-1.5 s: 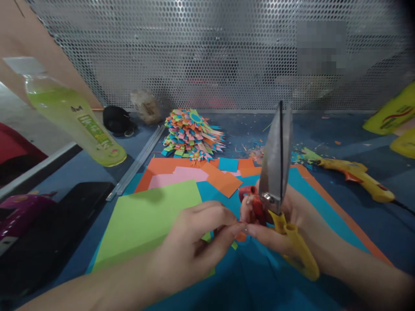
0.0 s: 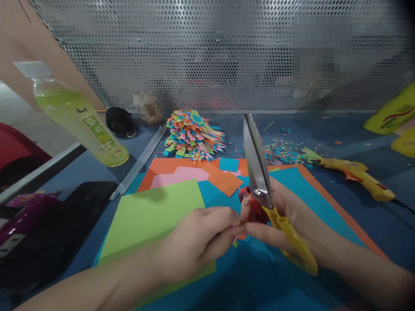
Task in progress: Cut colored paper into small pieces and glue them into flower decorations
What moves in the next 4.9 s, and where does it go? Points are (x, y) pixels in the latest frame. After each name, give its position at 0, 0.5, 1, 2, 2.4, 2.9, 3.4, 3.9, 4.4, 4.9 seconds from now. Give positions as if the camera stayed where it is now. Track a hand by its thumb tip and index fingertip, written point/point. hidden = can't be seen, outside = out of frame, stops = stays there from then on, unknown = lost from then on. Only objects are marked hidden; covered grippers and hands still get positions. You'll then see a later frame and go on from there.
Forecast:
scissors with yellow and red handles: (263, 197) (266, 200) (273, 187) (261, 197) (271, 186) (266, 190) (260, 199) (255, 208) (254, 212) (253, 212)
small pink paper piece: (242, 226) (238, 228) (240, 219) (231, 203) (242, 228) (233, 211) (234, 218) (204, 190) (204, 194) (203, 194)
left hand: (237, 229)/(233, 249) (234, 224)/(237, 239) (238, 228)/(232, 236) (234, 207)/(227, 213) (240, 232)/(239, 242) (238, 213)/(232, 227) (238, 222)/(234, 241) (207, 192)/(213, 212) (208, 198)/(220, 209) (209, 197)/(219, 210)
right hand: (239, 236)/(251, 205) (238, 235)/(254, 207) (240, 225)/(254, 203) (237, 224)/(251, 207) (242, 215)/(258, 199) (240, 217)/(255, 200) unknown

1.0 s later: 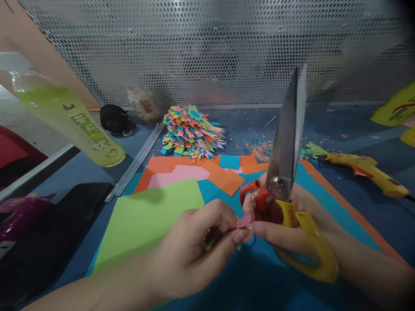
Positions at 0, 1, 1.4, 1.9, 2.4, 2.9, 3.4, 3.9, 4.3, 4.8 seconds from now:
scissors with yellow and red handles: (280, 187) (266, 198) (277, 186) (272, 191) (265, 200) (259, 209) stops
small pink paper piece: (244, 223) (233, 205) (245, 231) (235, 214) (236, 221) (202, 193) stops
left hand: (241, 233)/(234, 243) (236, 211)/(228, 217) (244, 236)/(242, 247) (240, 216)/(235, 231) (242, 226)/(237, 247) (206, 195)/(214, 217) (208, 202)/(221, 214) stops
right hand: (243, 229)/(259, 205) (240, 228)/(255, 208) (246, 218)/(262, 200) (243, 221)/(259, 201) unknown

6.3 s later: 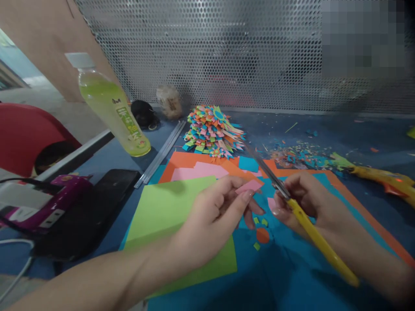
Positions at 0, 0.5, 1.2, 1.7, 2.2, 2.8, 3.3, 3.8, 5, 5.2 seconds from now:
scissors with yellow and red handles: (285, 194) (298, 195) (303, 196) (305, 193) (310, 192) (292, 194) (298, 185) (278, 197) (277, 206) (277, 206)
small pink paper piece: (250, 187) (261, 216) (266, 217) (270, 210) (268, 211) (269, 217) (266, 208) (217, 161) (236, 180) (237, 180)
left hand: (253, 191)/(256, 199) (271, 219)/(264, 230) (269, 202)/(268, 221) (277, 214)/(268, 208) (266, 197)/(265, 209) (270, 218)/(267, 226) (263, 208)/(257, 214) (218, 162)/(218, 178) (239, 179)/(234, 196) (241, 181)/(236, 197)
right hand: (265, 210)/(282, 201) (269, 214)/(281, 201) (274, 214)/(285, 202) (269, 213)/(285, 197) (271, 212)/(285, 196) (268, 217)/(278, 199) (272, 208)/(284, 193) (266, 213)/(278, 202) (267, 224)/(277, 216) (268, 225)/(277, 216)

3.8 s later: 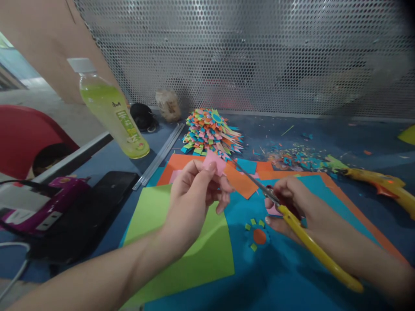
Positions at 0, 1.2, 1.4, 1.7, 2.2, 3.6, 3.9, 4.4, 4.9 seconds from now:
scissors with yellow and red handles: (275, 199) (274, 207) stops
small pink paper piece: (215, 163) (234, 182) stops
left hand: (216, 164)/(216, 180) (236, 181)/(231, 197) (238, 182)/(233, 198) (239, 182)/(231, 196) (235, 181)/(232, 194) (233, 183)/(231, 198) (233, 181)/(231, 196) stops
right hand: (263, 214)/(275, 204) (264, 225)/(274, 217) (265, 226)/(274, 217) (265, 225)/(279, 218) (264, 228)/(281, 220) (261, 229)/(280, 220) (260, 229)/(281, 220) (261, 227)/(284, 219) (262, 227)/(286, 220)

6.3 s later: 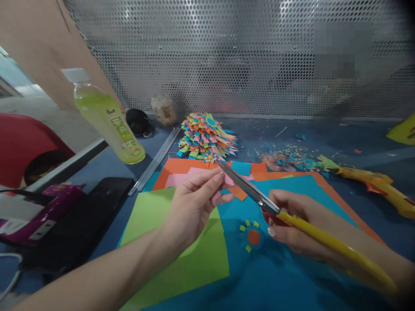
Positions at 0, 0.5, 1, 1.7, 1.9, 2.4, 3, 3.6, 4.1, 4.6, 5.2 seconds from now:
scissors with yellow and red handles: (270, 206) (262, 217) (275, 194) (265, 203) (267, 205) (281, 204) (273, 209) (263, 214) (263, 221) (280, 194) (286, 197)
small pink paper piece: (218, 188) (216, 192) (226, 202) (243, 217) (246, 221) (250, 221) (246, 228) (247, 233) (251, 243) (256, 216) (253, 214)
left hand: (228, 175)/(228, 175) (205, 168)/(227, 170) (227, 201)/(234, 178) (262, 232)/(258, 184) (264, 234)/(260, 183) (249, 242)/(255, 186) (239, 243)/(235, 175) (244, 245)/(242, 172) (251, 249)/(243, 175) (252, 213)/(248, 189) (255, 212)/(247, 197)
right hand: (258, 229)/(275, 222) (256, 236)/(270, 232) (253, 216)/(263, 202) (241, 227)/(262, 204) (241, 226)/(265, 204) (254, 223)/(274, 202) (253, 233)/(266, 211) (248, 232)/(259, 213) (249, 242)/(259, 218) (254, 216)/(268, 194) (253, 222)/(272, 202)

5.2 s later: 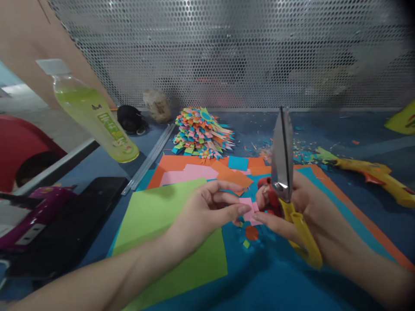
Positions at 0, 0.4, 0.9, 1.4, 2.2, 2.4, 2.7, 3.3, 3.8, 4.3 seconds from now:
scissors with yellow and red handles: (283, 191) (279, 196) (283, 196) (285, 193) (285, 187) (285, 185) (286, 181) (281, 188) (278, 187) (277, 193)
left hand: (251, 208)/(243, 192) (251, 209)/(239, 193) (252, 208)/(239, 196) (252, 210)/(241, 198) (248, 201)/(237, 195) (249, 204)/(236, 193) (252, 219)/(250, 209) (257, 218)/(250, 224) (254, 212)/(247, 216) (253, 216)/(248, 218)

